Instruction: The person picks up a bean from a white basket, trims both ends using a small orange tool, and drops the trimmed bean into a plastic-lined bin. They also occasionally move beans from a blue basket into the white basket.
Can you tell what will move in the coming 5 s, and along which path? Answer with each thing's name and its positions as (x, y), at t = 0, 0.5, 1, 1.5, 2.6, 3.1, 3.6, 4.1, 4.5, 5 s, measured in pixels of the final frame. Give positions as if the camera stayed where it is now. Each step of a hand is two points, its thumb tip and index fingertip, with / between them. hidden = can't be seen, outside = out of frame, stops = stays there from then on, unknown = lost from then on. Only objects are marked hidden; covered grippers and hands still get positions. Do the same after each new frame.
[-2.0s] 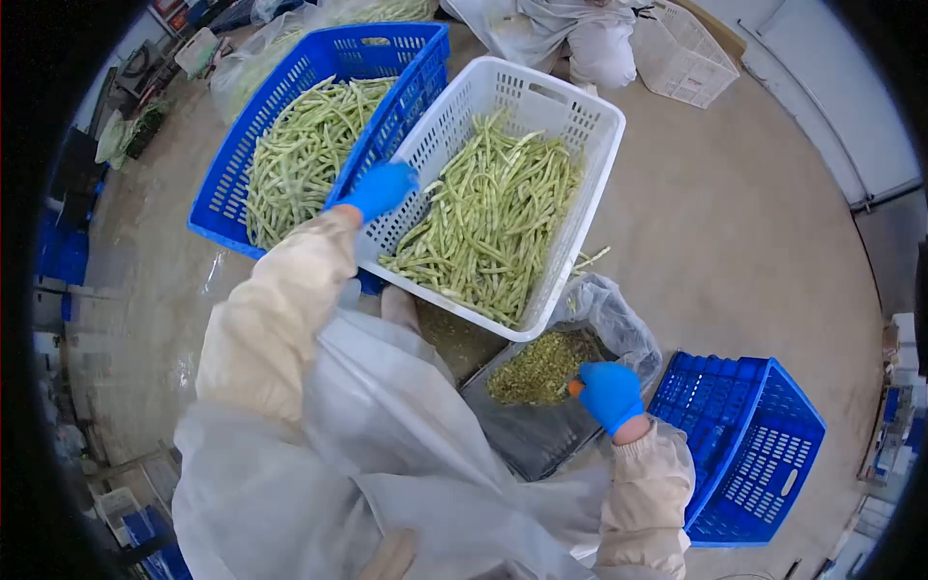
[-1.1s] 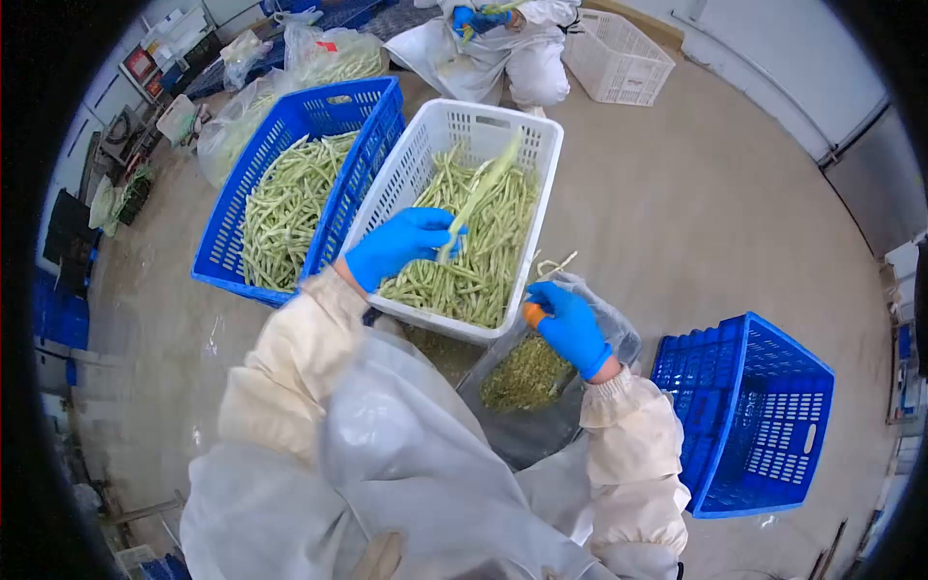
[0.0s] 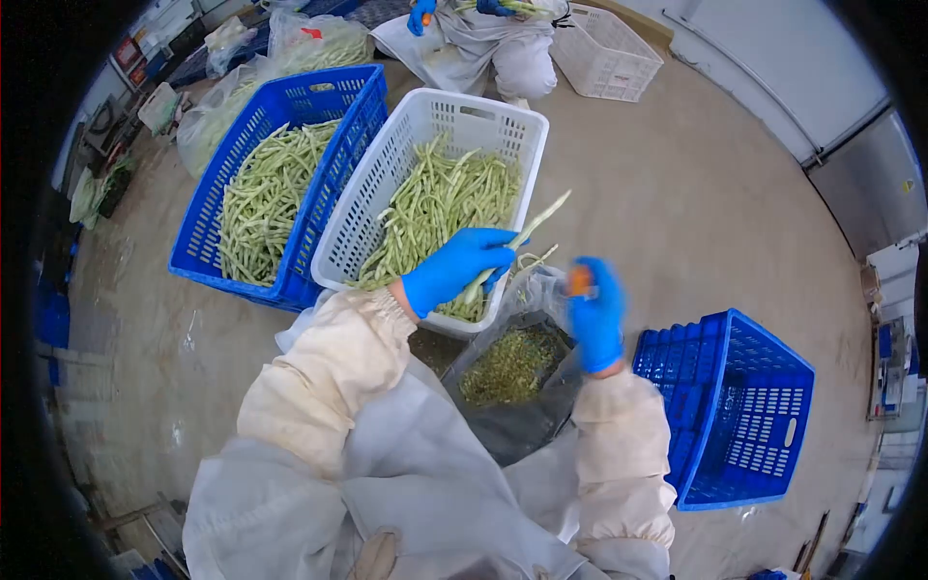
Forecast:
small orange trimming tool: (579, 281) (588, 293) (571, 284) (535, 358) (519, 308) (539, 292) (530, 301) (586, 300) (572, 295) (562, 296)
pale green bean: (515, 242) (529, 274) (514, 263) (339, 138) hidden hidden hidden hidden hidden hidden
pale green bean: hidden hidden hidden hidden (429, 212) (482, 217) (531, 226) (527, 269) (521, 266) (452, 245)
left hand: (513, 251)/(525, 246) (492, 288)/(505, 284) (482, 274)/(487, 268) (331, 166)/(346, 167) (414, 176)/(419, 181) (453, 180)/(457, 187) (529, 239)/(524, 243) (509, 272)/(514, 285) (506, 274)/(508, 275) (461, 210)/(477, 214)
right hand: (575, 280)/(579, 268) (587, 288)/(585, 265) (563, 280)/(563, 270) (540, 357)/(542, 354) (521, 301)/(524, 283) (537, 287)/(537, 277) (530, 298)/(535, 294) (583, 292)/(581, 271) (568, 288)/(567, 281) (530, 363)/(532, 361)

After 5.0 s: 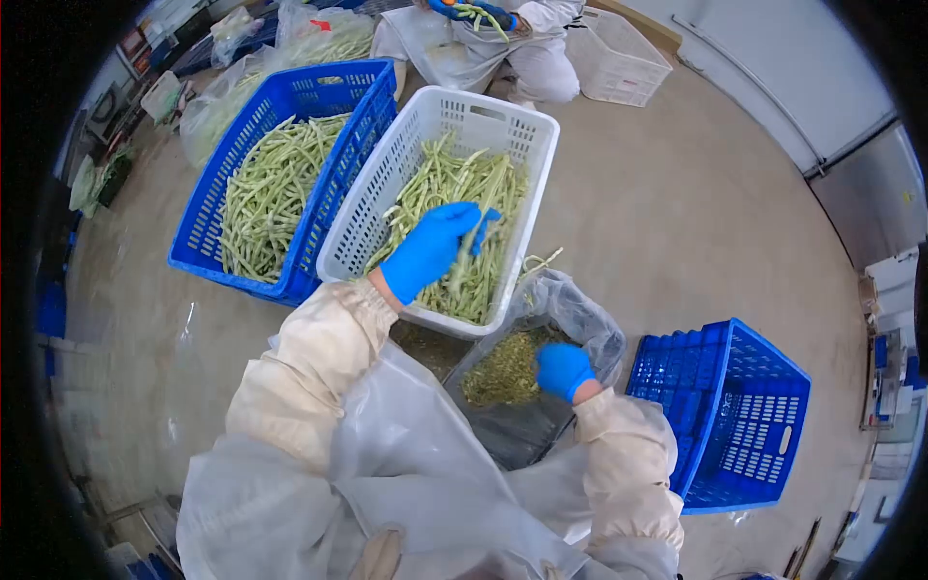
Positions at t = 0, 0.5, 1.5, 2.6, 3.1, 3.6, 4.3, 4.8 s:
small orange trimming tool: (575, 303) (566, 304) (564, 346) (523, 315) (543, 300) (585, 312) (579, 329) (556, 308)
pale green bean: (467, 249) (519, 270) hidden hidden hidden hidden hidden hidden
pale green bean: hidden hidden hidden (500, 189) (514, 204) (524, 263) (519, 295) (511, 282)
left hand: (478, 214)/(492, 218) (500, 272)/(503, 261) (311, 150)/(298, 131) (498, 220)/(506, 210) (522, 226)/(528, 226) (522, 268)/(536, 268) (497, 299)/(506, 303) (508, 278)/(518, 283)
right hand: (536, 367)/(539, 365) (559, 297)/(564, 278) (561, 344)/(571, 343) (516, 309)/(520, 284) (536, 294)/(537, 286) (581, 311)/(585, 297) (574, 323)/(567, 305) (554, 301)/(544, 297)

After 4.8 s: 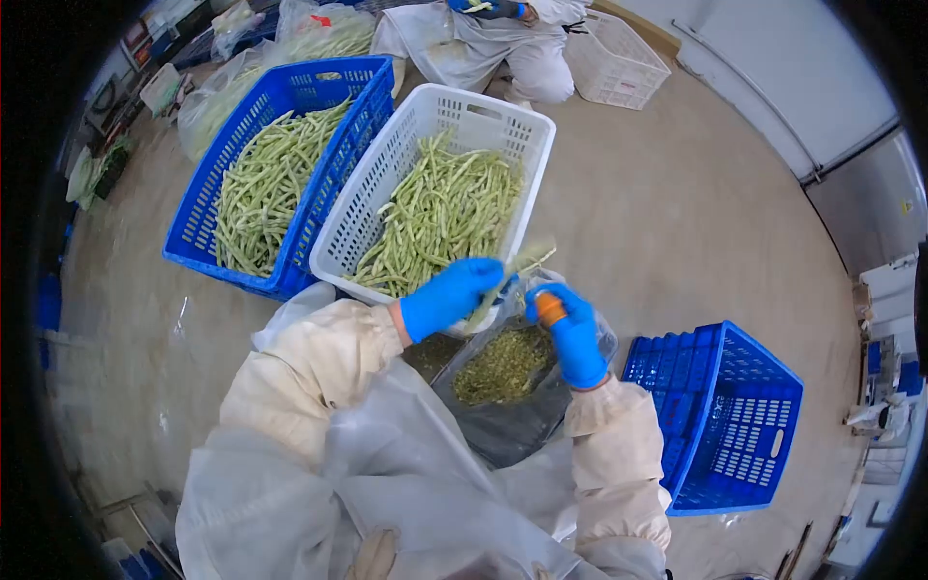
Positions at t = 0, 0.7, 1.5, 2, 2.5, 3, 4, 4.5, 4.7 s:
small orange trimming tool: (548, 306) (536, 340) (512, 307) (515, 313) (658, 310) (559, 326) (543, 341) (529, 337) (518, 335)
pale green bean: hidden hidden (477, 221) (517, 227) (498, 292) (508, 299) hidden hidden hidden
left hand: (500, 275)/(510, 281) (390, 261)/(389, 260) (490, 245)/(490, 249) (523, 265)/(516, 266) (468, 309)/(466, 301) (478, 303)/(486, 301) (375, 217)/(376, 213) (385, 249)/(383, 248) (385, 237)/(386, 235)
right hand: (546, 299)/(536, 295) (540, 335)/(545, 331) (509, 300)/(512, 282) (517, 317)/(521, 301) (659, 308)/(660, 302) (558, 323)/(554, 307) (552, 337)/(555, 337) (539, 332)/(538, 324) (527, 334)/(528, 324)

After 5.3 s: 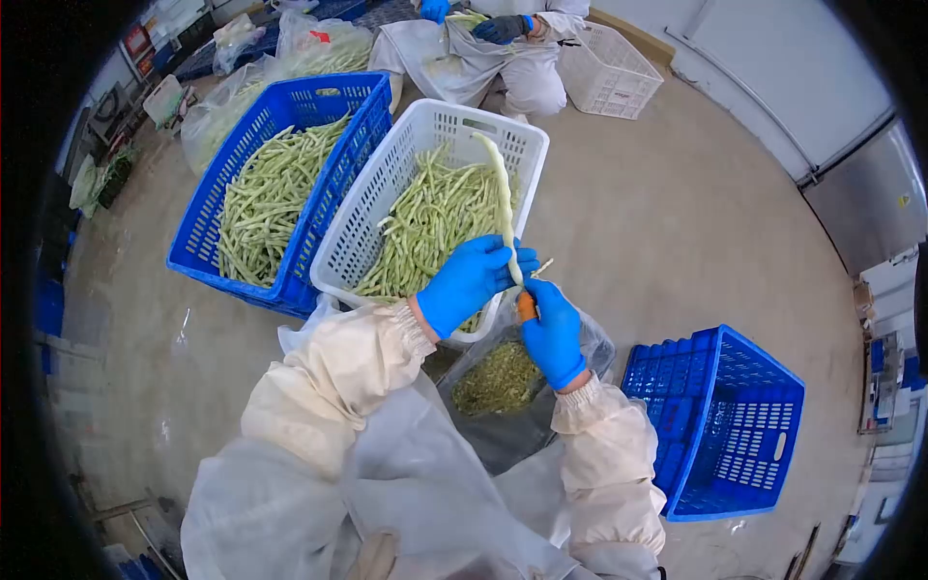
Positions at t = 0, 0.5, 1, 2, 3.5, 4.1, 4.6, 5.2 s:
small orange trimming tool: (526, 304) (483, 341) (699, 319) (527, 335) (498, 316) (496, 325) (600, 318) (581, 303)
pale green bean: (505, 203) (486, 243) (492, 271) (444, 231) hidden hidden hidden hidden
pale green bean: hidden hidden hidden hidden (481, 229) (512, 252) (492, 299) (522, 292)
left hand: (510, 247)/(523, 244) (491, 216)/(502, 225) (480, 279)/(489, 277) (433, 214)/(445, 209) (475, 229)/(488, 228) (507, 253)/(515, 258) (478, 302)/(490, 304) (495, 305)/(500, 302)
right hand: (524, 296)/(527, 280) (486, 339)/(483, 322) (695, 316)/(691, 314) (525, 332)/(525, 329) (492, 313)/(498, 290) (495, 322)/(499, 310) (603, 314)/(603, 295) (568, 299)/(564, 297)

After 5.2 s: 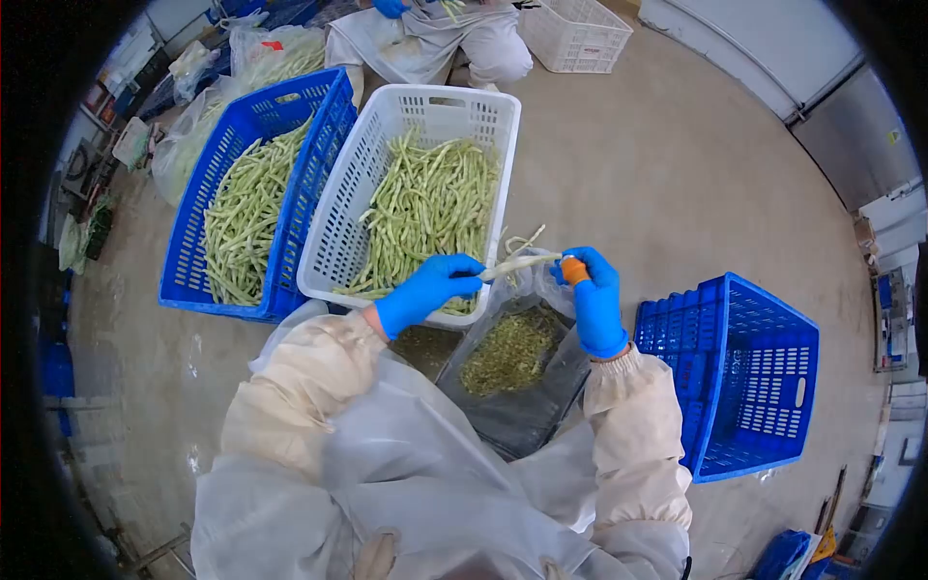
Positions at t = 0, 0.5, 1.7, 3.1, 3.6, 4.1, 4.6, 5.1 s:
small orange trimming tool: (573, 270) (561, 330) (476, 305) (555, 291) (547, 287) (563, 322) (528, 321) (528, 315)
pale green bean: (509, 267) (226, 145) hidden hidden hidden hidden hidden hidden
pale green bean: hidden hidden (434, 198) (497, 292) (496, 276) (221, 152) hidden hidden
left hand: (482, 285)/(488, 281) (228, 166)/(226, 161) (433, 239)/(431, 247) (463, 303)/(471, 308) (468, 284)/(473, 276) (218, 165)/(229, 159) (366, 294)/(362, 291) (330, 269)/(327, 265)
right hand: (559, 268)/(554, 265) (560, 326)/(566, 325) (472, 298)/(476, 281) (553, 282)/(546, 264) (538, 283)/(534, 277) (564, 318)/(568, 318) (532, 317)/(537, 312) (537, 312)/(534, 311)

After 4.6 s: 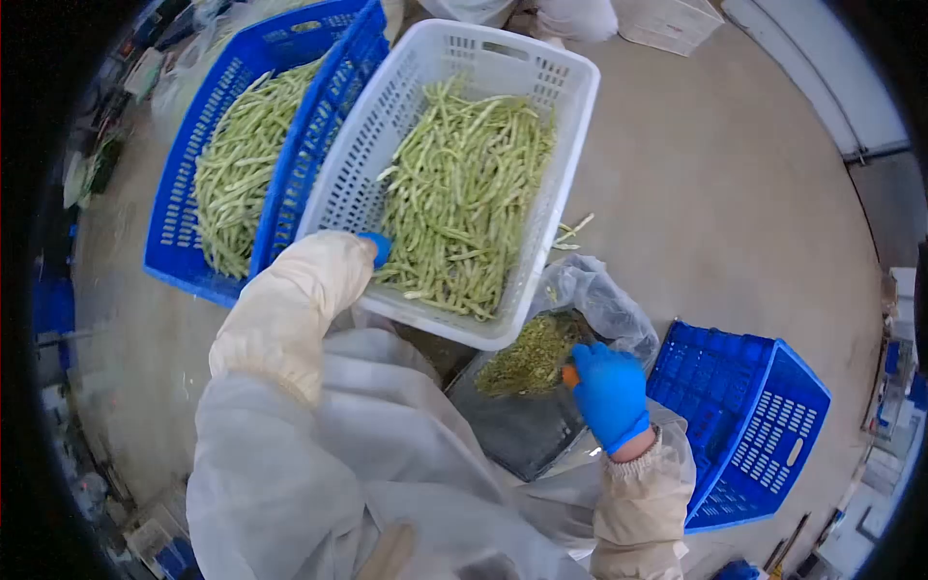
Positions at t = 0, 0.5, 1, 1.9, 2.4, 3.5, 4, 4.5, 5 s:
small orange trimming tool: (570, 376) (573, 373) (651, 342) (622, 359) (631, 365) (547, 330) (560, 359) (529, 361) (756, 357)
pale green bean: hidden (376, 241) (581, 325) (577, 314) (590, 311) (524, 230) (532, 243) (609, 272) (519, 232)
left hand: (377, 264)/(372, 258) (333, 247)/(331, 240) (526, 337)/(533, 315) (543, 312)/(565, 293) (566, 310)/(575, 296) (501, 181)/(531, 173) (519, 196)/(547, 194) (598, 280)/(602, 275) (513, 228)/(525, 225)
right hand: (576, 371)/(583, 368) (584, 372)/(581, 370) (655, 334)/(653, 308) (619, 354)/(605, 333) (627, 364)/(612, 353) (545, 336)/(547, 325) (555, 357)/(549, 335) (537, 360)/(539, 344) (753, 353)/(751, 349)

